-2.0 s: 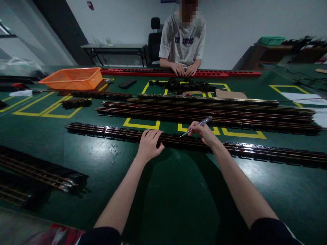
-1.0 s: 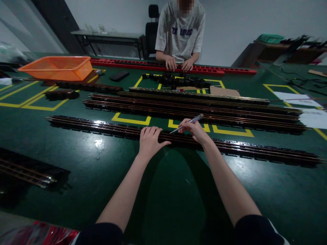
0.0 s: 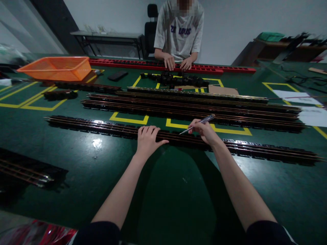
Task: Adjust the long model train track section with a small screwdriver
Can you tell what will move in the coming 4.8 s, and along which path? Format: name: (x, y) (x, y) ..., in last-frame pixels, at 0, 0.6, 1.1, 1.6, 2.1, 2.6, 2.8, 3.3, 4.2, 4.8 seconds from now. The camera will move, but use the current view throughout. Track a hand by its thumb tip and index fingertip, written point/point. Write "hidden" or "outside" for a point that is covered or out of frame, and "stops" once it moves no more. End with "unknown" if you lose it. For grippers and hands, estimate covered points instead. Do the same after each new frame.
long black model train track section: (171, 137) (171, 137) (175, 137) (171, 137) (159, 139) (155, 138) (154, 138) (154, 138) (151, 137) (146, 137)
small clear-handled screwdriver: (197, 125) (197, 124) (197, 125) (194, 125) (180, 124) (185, 125) (189, 125) (193, 125) stops
left hand: (168, 140)/(161, 130) (170, 139)/(169, 131) (168, 132)/(168, 131) (164, 131)/(164, 132) (150, 131)/(153, 132) (150, 131)/(152, 131) (150, 131)/(152, 131) (150, 130)/(152, 131) (161, 131)/(162, 133) (156, 129)/(158, 133)
right hand: (191, 125)/(191, 128) (191, 125)/(191, 127) (190, 125)/(190, 128) (188, 125)/(188, 128) (173, 124)/(174, 127) (180, 127)/(179, 129) (184, 127)/(184, 129) stops

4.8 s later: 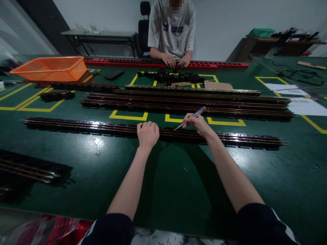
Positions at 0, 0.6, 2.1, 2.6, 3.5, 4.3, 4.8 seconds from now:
long black model train track section: (146, 133) (139, 132) (137, 132) (139, 132) (139, 132) (131, 132) (130, 132)
small clear-handled screwdriver: (190, 118) (191, 122) (196, 120) (198, 119) stops
left hand: (156, 125)/(158, 128) (156, 125)/(157, 127) (163, 127)/(163, 128) (163, 127)/(163, 128) (167, 126)/(167, 129) (156, 125)/(158, 129) (155, 125)/(158, 128)
right hand: (185, 120)/(185, 122) (183, 125)/(183, 126) (191, 122)/(191, 123) (193, 120)/(193, 123) stops

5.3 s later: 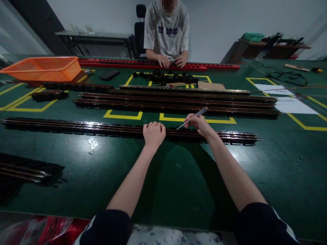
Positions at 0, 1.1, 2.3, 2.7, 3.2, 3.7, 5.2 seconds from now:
long black model train track section: (124, 131) (112, 130) (108, 130) (108, 130) (101, 129) (98, 129) (95, 129)
left hand: (163, 124)/(163, 128) (150, 123)/(152, 129) (152, 123)/(154, 127) (163, 125)/(163, 130) (157, 124)/(157, 129) (153, 124)/(154, 129) (169, 126)/(167, 130)

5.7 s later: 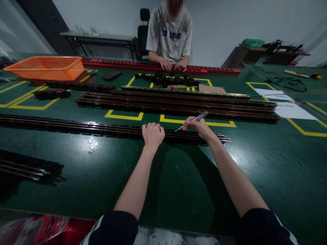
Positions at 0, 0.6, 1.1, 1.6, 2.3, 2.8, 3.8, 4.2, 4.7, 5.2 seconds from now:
long black model train track section: (89, 128) (84, 128) (83, 128) (82, 127) (76, 127) (72, 127) (69, 126) (67, 126) stops
left hand: (160, 125)/(160, 131) (155, 125)/(155, 130) (155, 124)/(156, 130) (170, 127)/(169, 130) (162, 126)/(162, 131) (158, 125)/(158, 131) (155, 125)/(156, 130) (161, 125)/(161, 128) (167, 126)/(166, 131) (162, 126)/(163, 131)

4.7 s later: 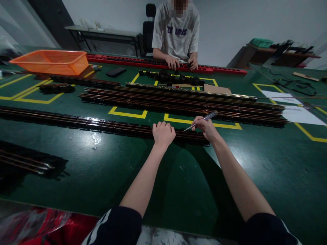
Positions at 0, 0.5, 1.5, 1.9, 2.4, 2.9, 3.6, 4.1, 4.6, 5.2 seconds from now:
small clear-handled screwdriver: (200, 122) (198, 122) (207, 122) (206, 122) (205, 122) (205, 122) (209, 122) (214, 122) stops
left hand: (171, 125)/(170, 130) (167, 125)/(166, 130) (164, 124)/(164, 130) (165, 124)/(164, 129) (177, 126)/(175, 131) (176, 126)/(174, 130) stops
right hand: (195, 121)/(194, 125) (192, 123)/(192, 125) (203, 122)/(202, 125) (201, 122)/(201, 125) (200, 121)/(201, 125) (200, 122)/(201, 125) (204, 123)/(205, 126) (209, 121)/(210, 125) stops

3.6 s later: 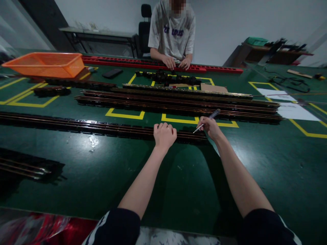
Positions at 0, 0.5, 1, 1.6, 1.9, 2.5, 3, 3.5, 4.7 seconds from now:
long black model train track section: (67, 125) (68, 124) (68, 125) (68, 125) (66, 124) (59, 125) (61, 126) (79, 129) (100, 131)
small clear-handled screwdriver: (206, 121) (211, 121) (213, 122) (211, 122) (212, 119) (173, 134) (173, 136) (191, 141) (187, 137)
left hand: (173, 127)/(172, 131) (173, 126)/(172, 131) (172, 126)/(172, 131) (172, 126)/(171, 131) (172, 127)/(171, 130) (150, 124)/(150, 127) (153, 126)/(152, 129) (149, 126)/(148, 129) (158, 127)/(155, 129)
right hand: (201, 122)/(202, 125) (206, 120)/(208, 124) (209, 120)/(210, 124) (207, 120)/(209, 124) (206, 117)/(205, 120) (169, 132)/(169, 129) (167, 137)/(168, 131) (185, 141)/(184, 136) (180, 141)/(181, 132)

